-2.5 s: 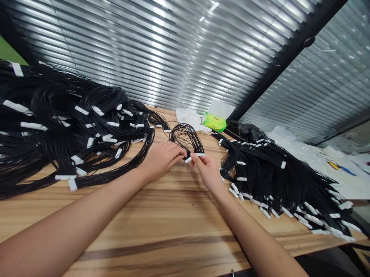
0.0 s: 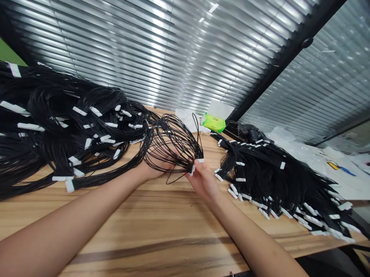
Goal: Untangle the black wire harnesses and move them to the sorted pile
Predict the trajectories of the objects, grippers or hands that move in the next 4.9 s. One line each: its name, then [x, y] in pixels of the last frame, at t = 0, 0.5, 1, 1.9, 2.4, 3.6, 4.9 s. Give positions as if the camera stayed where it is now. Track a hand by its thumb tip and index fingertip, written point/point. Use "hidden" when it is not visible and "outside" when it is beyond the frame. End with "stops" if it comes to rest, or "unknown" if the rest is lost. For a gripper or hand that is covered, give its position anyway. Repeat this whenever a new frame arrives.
black wire bundle with white connectors: [175, 146] [168, 151] [168, 151] [163, 154] [165, 154] [167, 153] [187, 140]
right hand: [194, 160]/[188, 161] [181, 164]/[179, 172] [183, 161]/[180, 169] [179, 163]/[178, 176] [180, 161]/[180, 176] [181, 161]/[181, 173] [195, 152]/[194, 164]

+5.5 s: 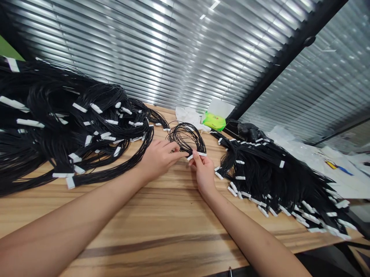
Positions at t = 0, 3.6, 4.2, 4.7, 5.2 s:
black wire bundle with white connectors: [187, 141] [162, 155] [160, 155] [162, 157] [159, 158]
right hand: [194, 150]/[191, 162] [182, 160]/[181, 167] [181, 161]/[178, 168] [179, 161]/[177, 169] [179, 163]/[176, 172]

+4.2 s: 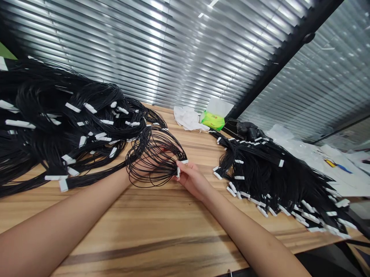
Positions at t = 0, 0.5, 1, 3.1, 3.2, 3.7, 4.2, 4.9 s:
black wire bundle with white connectors: [157, 156] [159, 158] [156, 159] [159, 157] [160, 156] [162, 155] [166, 151] [185, 137]
left hand: [174, 153]/[178, 152] [175, 154]/[178, 153] [175, 158]/[179, 161] [178, 156]/[180, 156] [178, 154]/[180, 155] [179, 154]/[179, 155] [177, 148]/[177, 146] [165, 135]/[166, 128]
right hand: [178, 162]/[175, 169] [177, 162]/[174, 170] [176, 164]/[174, 173] [177, 160]/[174, 166] [179, 158]/[176, 165] [178, 159]/[174, 167] [182, 156]/[179, 165] [196, 148]/[194, 163]

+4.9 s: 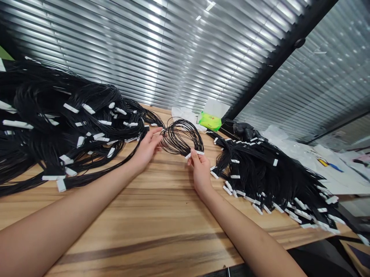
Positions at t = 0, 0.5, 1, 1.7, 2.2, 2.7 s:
left hand: [163, 135]/[163, 129] [177, 153]/[177, 153] [177, 155]/[176, 155] [176, 155]/[177, 155] [179, 159]/[171, 160] [171, 147]/[174, 150]
right hand: [193, 148]/[191, 163] [188, 150]/[187, 163] [185, 151]/[185, 163] [184, 151]/[184, 161] [190, 148]/[189, 162] [197, 146]/[197, 158]

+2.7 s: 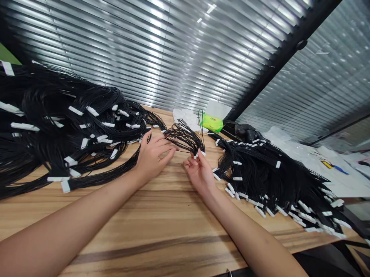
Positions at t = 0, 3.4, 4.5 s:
black wire bundle with white connectors: [184, 138] [161, 156] [181, 142]
left hand: [174, 149]/[177, 151] [180, 154]/[177, 157] [179, 156]/[177, 161]
right hand: [199, 148]/[200, 160] [177, 163]/[175, 174] [193, 154]/[190, 167]

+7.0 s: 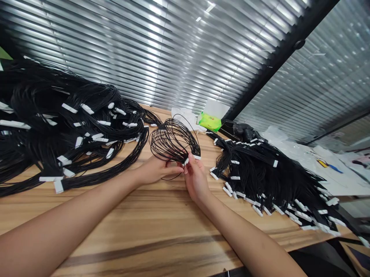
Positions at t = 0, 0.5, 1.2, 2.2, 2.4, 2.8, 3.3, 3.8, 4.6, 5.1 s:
black wire bundle with white connectors: [175, 142] [174, 143] [161, 152] [160, 152] [159, 153] [158, 154] [173, 143] [186, 140] [183, 145] [179, 146]
left hand: [183, 168]/[184, 162] [178, 156]/[184, 151] [178, 153]/[175, 157] [179, 154]/[176, 156] [177, 154]/[173, 157] [177, 155]/[174, 159] [177, 148]/[179, 147] [177, 153]/[177, 153] [175, 157]/[183, 156] [178, 158]/[175, 158]
right hand: [190, 153]/[187, 164] [188, 153]/[184, 160] [178, 160]/[175, 172] [174, 163]/[172, 173] [174, 165]/[169, 170] [174, 166]/[169, 173] [186, 156]/[180, 157] [194, 151]/[190, 153] [187, 151]/[183, 159] [182, 153]/[179, 157]

